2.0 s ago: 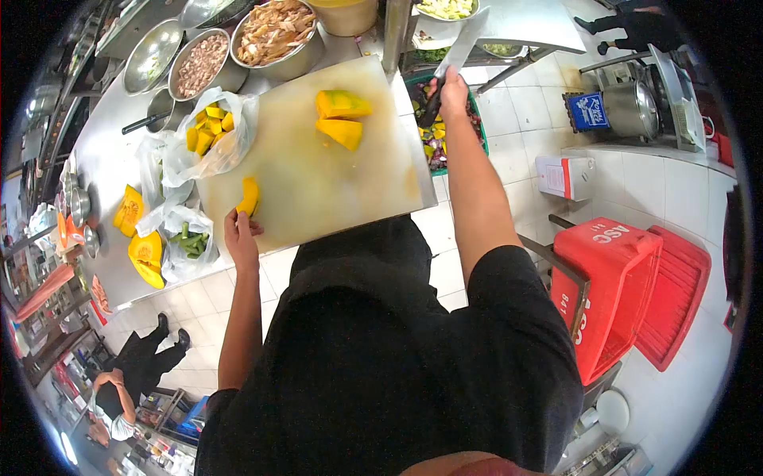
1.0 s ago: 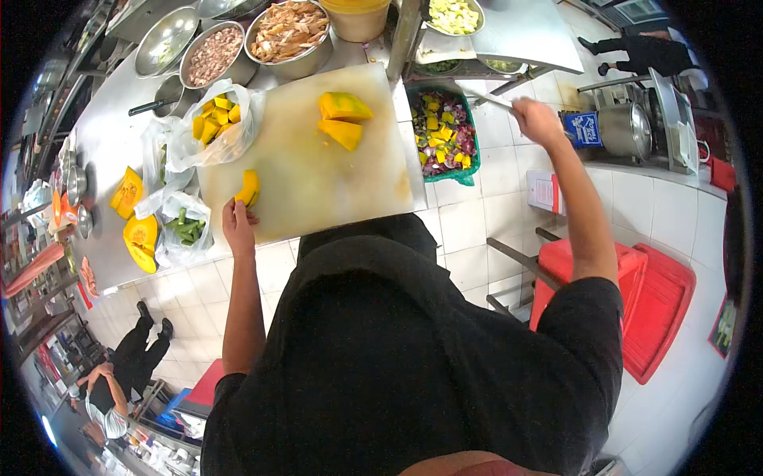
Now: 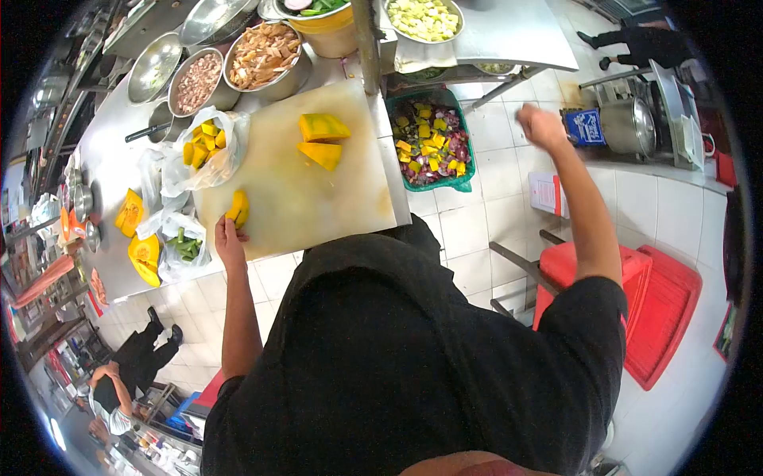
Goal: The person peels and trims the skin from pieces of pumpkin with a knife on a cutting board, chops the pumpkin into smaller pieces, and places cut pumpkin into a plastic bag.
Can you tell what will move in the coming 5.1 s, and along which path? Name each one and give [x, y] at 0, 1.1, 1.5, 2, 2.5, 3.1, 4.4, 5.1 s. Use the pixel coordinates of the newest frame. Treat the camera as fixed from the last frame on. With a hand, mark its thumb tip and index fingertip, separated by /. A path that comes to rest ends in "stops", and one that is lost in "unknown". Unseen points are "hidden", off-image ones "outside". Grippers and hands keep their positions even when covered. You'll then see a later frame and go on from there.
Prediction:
large kitchen knife with black handle: hidden [430, 203] [285, 217] [278, 214] [409, 242] [280, 218] [266, 223] [270, 217]
narrow peeled pumpkin slice: [238, 208] [242, 208] [240, 212] [237, 215] [243, 211] [239, 214] [241, 215] [239, 224]
left hand: [227, 219]/[229, 213] [245, 223]/[234, 211] [246, 228]/[237, 218] [244, 231]/[234, 219] [248, 229]/[235, 217] [244, 230]/[233, 220] [244, 228]/[234, 221] [241, 235]/[234, 231]
right hand: [524, 119]/[523, 120] [430, 239]/[436, 238] [318, 241]/[323, 232] [308, 239]/[315, 230] [414, 269]/[422, 259] [311, 244]/[319, 234] [298, 245]/[303, 236] [295, 239]/[302, 230]

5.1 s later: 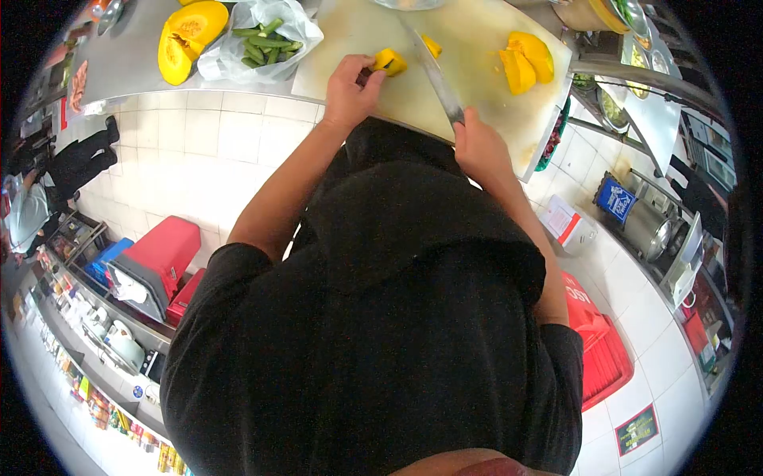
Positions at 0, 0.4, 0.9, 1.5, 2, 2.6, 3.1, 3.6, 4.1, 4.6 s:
large kitchen knife with black handle: [439, 83] [410, 87] [397, 81] [472, 112] [493, 129] [457, 110] [456, 13] [491, 13] [452, 81] [462, 98]
narrow peeled pumpkin slice: [390, 62] [384, 67] [385, 63] [404, 42] [434, 48] [446, 48] outside hidden hidden hidden
plastic bag of pumpkin chunks: [410, 4] [410, 4] [410, 4] [410, 4] [410, 4] [410, 4] [410, 4] [410, 4] outside outside
left hand: [381, 73]/[374, 65] [379, 83]/[372, 78] [382, 79]/[374, 75] [400, 70]/[386, 40] [443, 64]/[435, 33] [454, 57]/[453, 34] outside outside outside outside
right hand: [456, 125]/[466, 122] [442, 133]/[450, 130] [429, 129]/[433, 121] [475, 127]/[468, 134] [489, 151]/[483, 161] [456, 123]/[455, 132] [451, 8]/[457, 15] [495, 37]/[505, 38] [470, 119]/[487, 115] outside

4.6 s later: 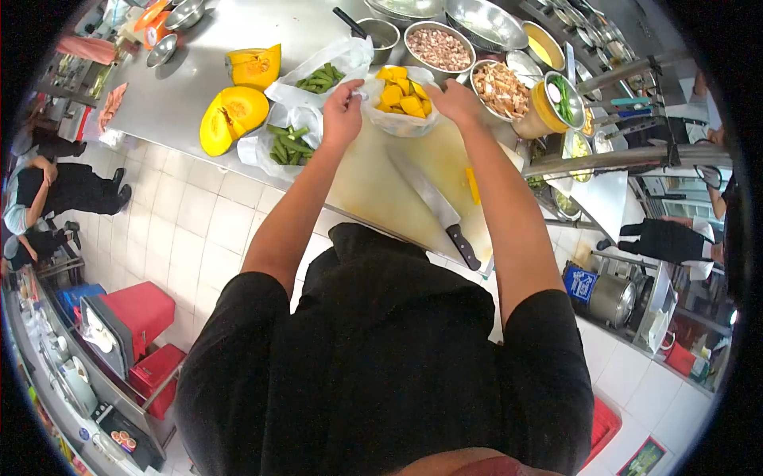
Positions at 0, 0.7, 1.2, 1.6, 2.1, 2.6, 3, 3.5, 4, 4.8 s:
large kitchen knife with black handle: [439, 207] [439, 207] [439, 207] [437, 201] [515, 251] [506, 267] [502, 256] [492, 254] [481, 247] [496, 254]
yellow pumpkin wedge: [473, 186] [473, 186] [473, 186] [473, 186] [473, 186] [480, 188] [471, 183] [443, 174] [435, 175] [422, 173]
plastic bag of pumpkin chunks: [399, 99] [396, 71] [386, 97] stops
left hand: [358, 97]/[362, 84] [332, 44]/[333, 23] [344, 94]/[340, 72] [356, 120]/[346, 97] [472, 198]/[483, 184] [490, 200]/[497, 183] [480, 192]/[479, 174] [451, 194]/[442, 174] [452, 199]/[439, 173] [432, 190]/[422, 170]
right hand: [429, 86]/[449, 89] [468, 6]/[463, 9] [473, 123]/[484, 111] [455, 245]/[464, 227] [506, 291]/[509, 292] [504, 298]/[503, 299] [501, 284]/[499, 282] [497, 294]/[505, 290] [483, 280]/[488, 282] [491, 292]/[495, 292]

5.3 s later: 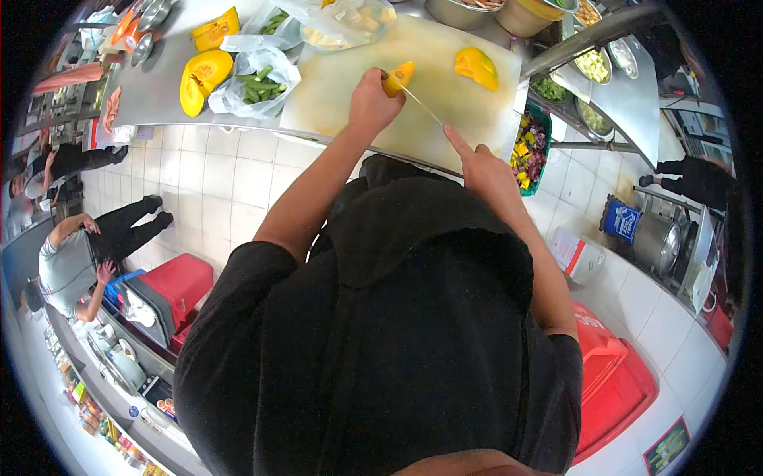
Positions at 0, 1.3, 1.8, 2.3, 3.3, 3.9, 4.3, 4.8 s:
large kitchen knife with black handle: [436, 120] [469, 127] [458, 127] [458, 127] [462, 119] [471, 125] [453, 148] [439, 136]
small pumpkin trimming: hidden hidden hidden hidden [435, 64] [449, 110] [456, 108] hidden
left hand: [400, 93]/[384, 78] [393, 93]/[380, 77] [389, 95]/[380, 76] [391, 94]/[381, 75] [389, 95]/[382, 75] [376, 78]/[370, 75] [372, 73]/[372, 73] [390, 77]/[389, 78]
right hand: [474, 164]/[448, 128] [481, 145]/[477, 114] [470, 143]/[465, 113] [471, 141]/[463, 111] [474, 136]/[470, 107] [483, 175]/[483, 142] [458, 192]/[466, 162] [448, 177]/[457, 168]

